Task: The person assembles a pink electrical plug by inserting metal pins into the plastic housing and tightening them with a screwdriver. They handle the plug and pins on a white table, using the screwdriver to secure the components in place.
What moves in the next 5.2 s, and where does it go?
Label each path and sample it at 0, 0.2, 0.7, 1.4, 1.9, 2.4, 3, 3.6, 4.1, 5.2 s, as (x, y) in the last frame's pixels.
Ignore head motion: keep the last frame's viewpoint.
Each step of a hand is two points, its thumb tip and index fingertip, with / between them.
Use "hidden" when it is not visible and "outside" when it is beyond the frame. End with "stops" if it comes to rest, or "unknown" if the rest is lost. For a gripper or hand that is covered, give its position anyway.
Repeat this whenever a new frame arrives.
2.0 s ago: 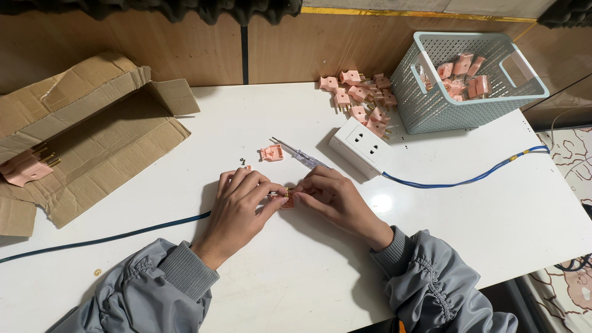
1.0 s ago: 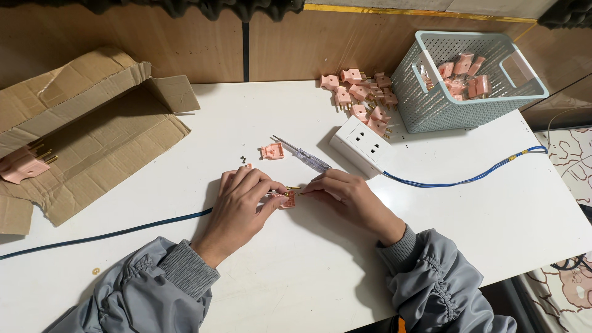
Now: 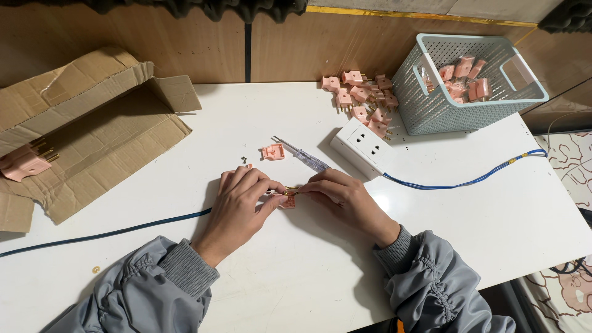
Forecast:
brass plug pin: (294, 192) (294, 192) (293, 191) (292, 193) (293, 203) (292, 205) (291, 208) (291, 206) (291, 204) (296, 205)
left hand: (284, 196)/(281, 194) (284, 197)/(281, 194) (284, 197)/(280, 194) (285, 197)/(281, 195) (289, 204)/(288, 198) (282, 212)/(287, 191) (284, 206)/(286, 202) stops
right hand: (308, 193)/(301, 191) (307, 194)/(301, 190) (305, 192)/(297, 188) (299, 197)/(295, 193) (300, 205)/(297, 201) (296, 207)/(294, 203) (296, 209)/(294, 205) (297, 208)/(296, 204) (300, 208)/(297, 205) (326, 165)/(330, 155)

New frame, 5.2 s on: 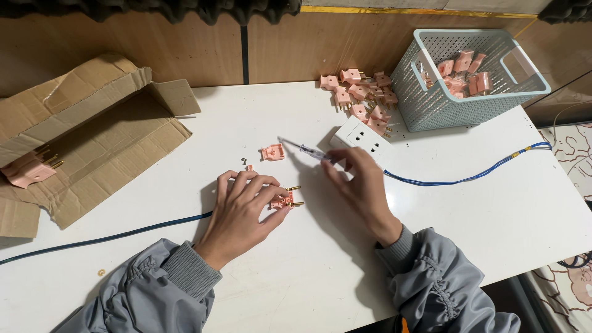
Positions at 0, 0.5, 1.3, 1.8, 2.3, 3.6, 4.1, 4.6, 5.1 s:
clear-handled screwdriver: (312, 152) (314, 182) (303, 189) (304, 187) (299, 183) (296, 184) (295, 184) (294, 187) (299, 185)
right hand: (326, 164)/(330, 154) (332, 175)/(325, 158) (318, 187)/(307, 168) (318, 183)/(312, 157) (312, 179)/(300, 157) (301, 182)/(288, 161) (298, 189)/(293, 168) (302, 190)/(293, 172) (302, 188)/(295, 168)

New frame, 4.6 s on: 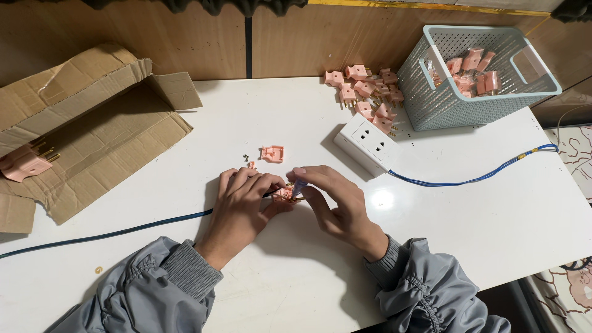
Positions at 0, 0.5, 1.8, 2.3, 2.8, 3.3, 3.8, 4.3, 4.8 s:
clear-handled screwdriver: (298, 187) (303, 185) (300, 186) (302, 186) (302, 188) (303, 190) (304, 190) (309, 190) (310, 193)
right hand: (305, 189)/(296, 171) (305, 187)/(299, 167) (307, 182)/(299, 168) (306, 187)/(299, 171) (304, 188)/(298, 169) (309, 187)/(302, 169) (304, 192)/(299, 174) (314, 188)/(307, 172) (315, 192)/(309, 172)

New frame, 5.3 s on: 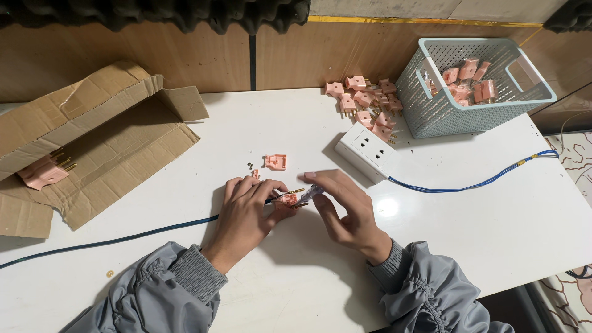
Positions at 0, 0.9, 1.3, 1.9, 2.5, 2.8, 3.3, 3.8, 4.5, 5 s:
clear-handled screwdriver: (310, 194) (309, 190) (334, 177) (312, 162) stops
small pink plastic clamp: (254, 174) (254, 174) (254, 174) (254, 174) (254, 174) (254, 174) (255, 175) (256, 176) (295, 189) (296, 198)
left hand: (294, 212)/(285, 192) (293, 213)/(285, 191) (293, 213)/(285, 191) (286, 212)/(284, 190) (286, 210)/(288, 190) (286, 210)/(290, 196) (268, 197)/(266, 178) (258, 181)/(255, 170) (287, 196)/(295, 182) (281, 210)/(284, 182)
right hand: (313, 196)/(305, 176) (308, 193)/(305, 175) (334, 181)/(340, 167) (312, 185)/(307, 172) (301, 193)/(302, 191) (300, 195)/(299, 193) (307, 191)/(301, 189) (307, 184)/(302, 178) (297, 200)/(293, 180) (296, 211)/(295, 193)

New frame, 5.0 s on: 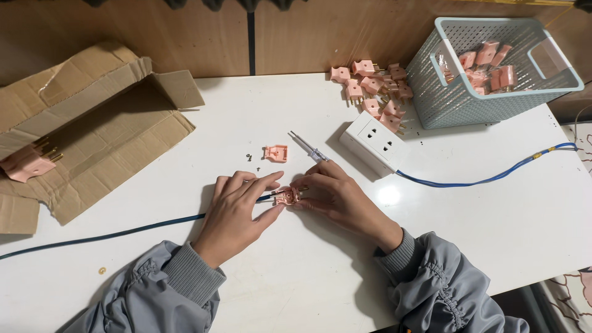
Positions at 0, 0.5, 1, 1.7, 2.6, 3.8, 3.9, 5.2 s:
tiny dark screw: (258, 169) (258, 169) (258, 169) (258, 169) (258, 169) (258, 169) (258, 169) (282, 168)
left hand: (280, 206)/(283, 176) (276, 201)/(282, 179) (276, 202)/(279, 183) (275, 201)/(279, 185) (279, 200)/(278, 192) (275, 194)/(277, 189) (274, 194)/(276, 184) (278, 173)/(278, 169)
right hand: (295, 207)/(295, 187) (293, 204)/(289, 189) (290, 205)/(289, 190) (290, 203)/(288, 188) (294, 199)/(287, 186) (293, 197)/(293, 188) (292, 198)/(290, 190) (303, 181)/(298, 174)

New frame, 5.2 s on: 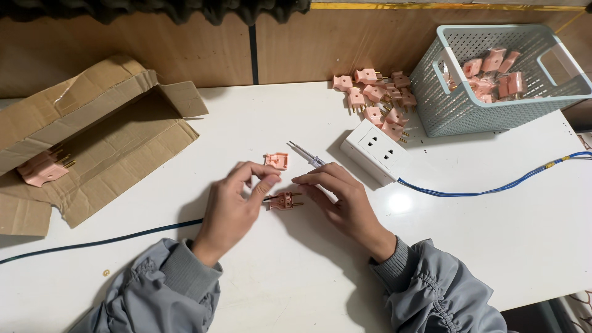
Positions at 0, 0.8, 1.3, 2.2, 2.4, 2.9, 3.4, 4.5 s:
clear-handled screwdriver: (314, 159) (314, 159) (314, 159) (314, 159) (314, 159) (318, 162) (338, 151) (307, 193)
left hand: (275, 180)/(276, 177) (289, 208)/(284, 184) stops
right hand: (300, 189)/(295, 182) (291, 197)/(291, 195) (289, 197)/(288, 197) (291, 201)/(294, 197) (285, 197)/(290, 198) (321, 170)/(329, 159) (345, 159)/(353, 144) (304, 200)/(301, 181)

